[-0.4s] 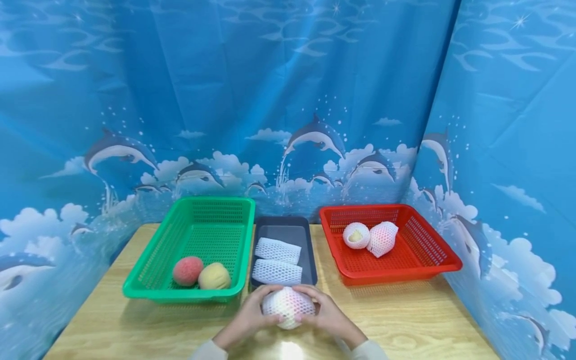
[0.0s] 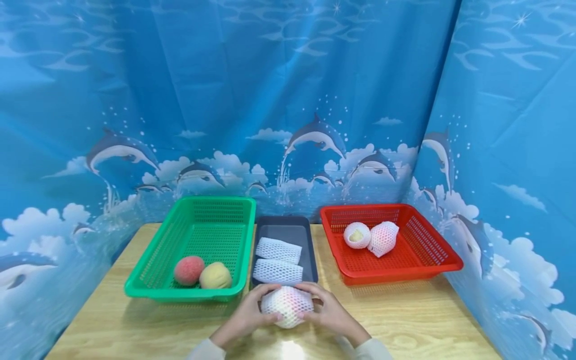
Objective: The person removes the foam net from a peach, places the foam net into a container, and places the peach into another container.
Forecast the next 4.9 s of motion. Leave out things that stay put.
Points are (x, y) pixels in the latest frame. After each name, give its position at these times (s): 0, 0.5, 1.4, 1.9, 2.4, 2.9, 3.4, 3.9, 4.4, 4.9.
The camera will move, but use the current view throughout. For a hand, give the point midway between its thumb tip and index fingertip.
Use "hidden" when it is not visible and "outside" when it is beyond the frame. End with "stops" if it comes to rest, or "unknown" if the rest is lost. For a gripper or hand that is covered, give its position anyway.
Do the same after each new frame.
left hand: (281, 302) (277, 289) (234, 273) (228, 273) (233, 272) (262, 274) (281, 292) (281, 302) stops
right hand: (296, 300) (306, 289) (340, 276) (345, 276) (340, 276) (320, 282) (305, 292) (291, 304) (283, 305) (282, 306)

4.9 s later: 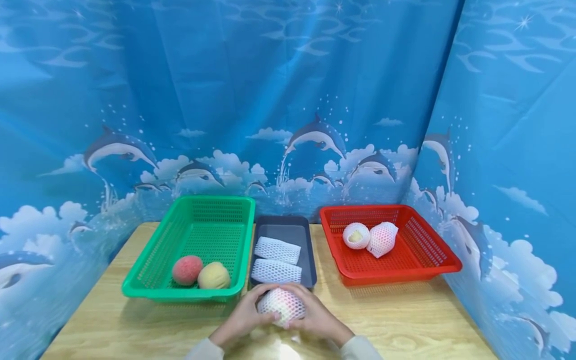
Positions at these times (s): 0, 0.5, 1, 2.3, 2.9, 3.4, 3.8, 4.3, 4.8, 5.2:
pale peach with pink blush: (281, 307) (286, 303) (295, 286) (292, 285) (288, 286) (284, 290) (281, 293) (276, 293) (260, 285) (244, 275)
white foam net: (281, 307) (286, 303) (299, 286) (296, 284) (293, 286) (289, 290) (287, 292) (288, 291) (296, 280) (299, 264)
left hand: (279, 302) (282, 298) (274, 277) (277, 289) (281, 289) (278, 295) (277, 297) (273, 293) (261, 282) (244, 272)
right hand: (280, 306) (287, 303) (301, 284) (302, 281) (301, 281) (299, 284) (300, 287) (302, 285) (312, 274) (313, 262)

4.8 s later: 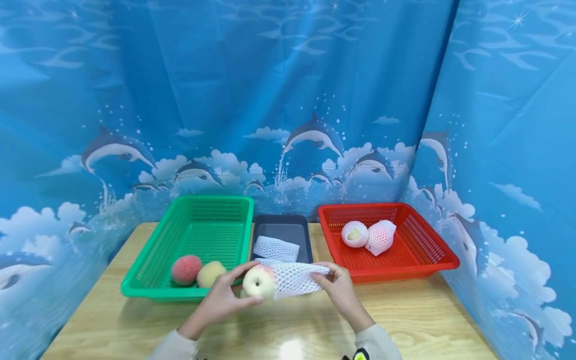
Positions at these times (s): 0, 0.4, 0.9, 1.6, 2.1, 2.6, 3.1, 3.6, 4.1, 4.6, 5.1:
pale peach with pink blush: (259, 283) (243, 273) (228, 265) (210, 243) (214, 240) (220, 243) (222, 247) (226, 256) stops
white foam net: (295, 278) (298, 262) (286, 249) (278, 257) (275, 260) (275, 262) (275, 261) (275, 260) stops
left hand: (260, 280) (243, 271) (227, 262) (208, 240) (212, 235) (220, 239) (222, 243) (225, 252) (224, 251) stops
right hand: (310, 272) (312, 260) (299, 249) (288, 255) (286, 262) (285, 261) (285, 263) (285, 262) (285, 261) (285, 259) (285, 252)

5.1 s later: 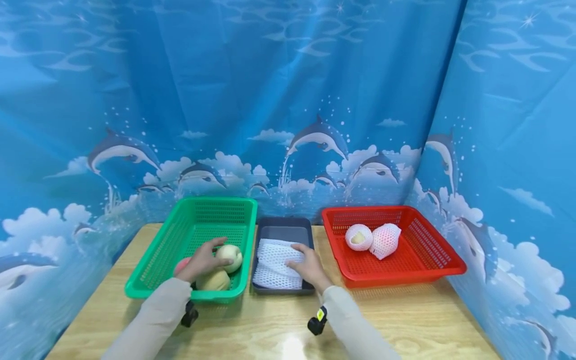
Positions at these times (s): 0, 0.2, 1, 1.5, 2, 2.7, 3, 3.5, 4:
left hand: (229, 249) (231, 247) (248, 247) (265, 257) (276, 269) (285, 274) (289, 277) (292, 283) (293, 286)
right hand: (288, 254) (291, 249) (352, 226) (383, 229) (384, 234) (386, 238) stops

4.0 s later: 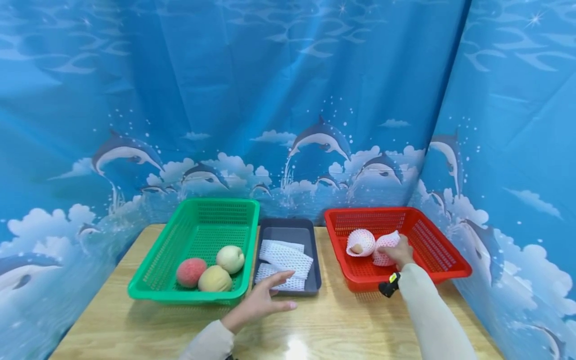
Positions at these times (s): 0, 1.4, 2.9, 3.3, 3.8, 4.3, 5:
pink peach wrapped in foam net: (386, 248) (393, 232) (324, 263) (304, 278) (295, 295) (291, 304) (292, 307)
left hand: (294, 288) (292, 287) (297, 280) (296, 285) (292, 295) (286, 304) (288, 306)
right hand: (388, 244) (396, 230) (326, 259) (309, 275) (300, 290) (304, 295) (300, 301)

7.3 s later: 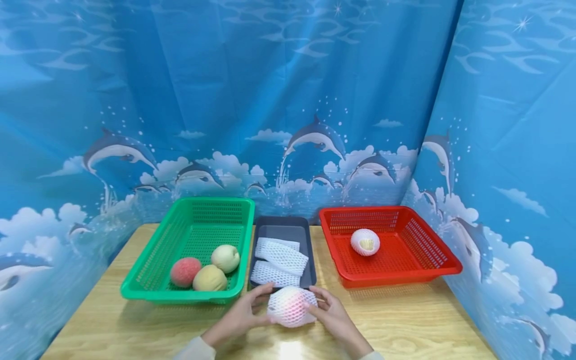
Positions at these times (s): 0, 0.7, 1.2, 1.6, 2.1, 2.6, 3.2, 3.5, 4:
left hand: (274, 301) (271, 303) (255, 295) (243, 296) (244, 296) (248, 295) (279, 297) (285, 300) (289, 301)
right hand: (306, 297) (327, 294) (344, 297) (351, 298) (350, 299) (347, 298) (315, 297) (301, 305) (294, 307)

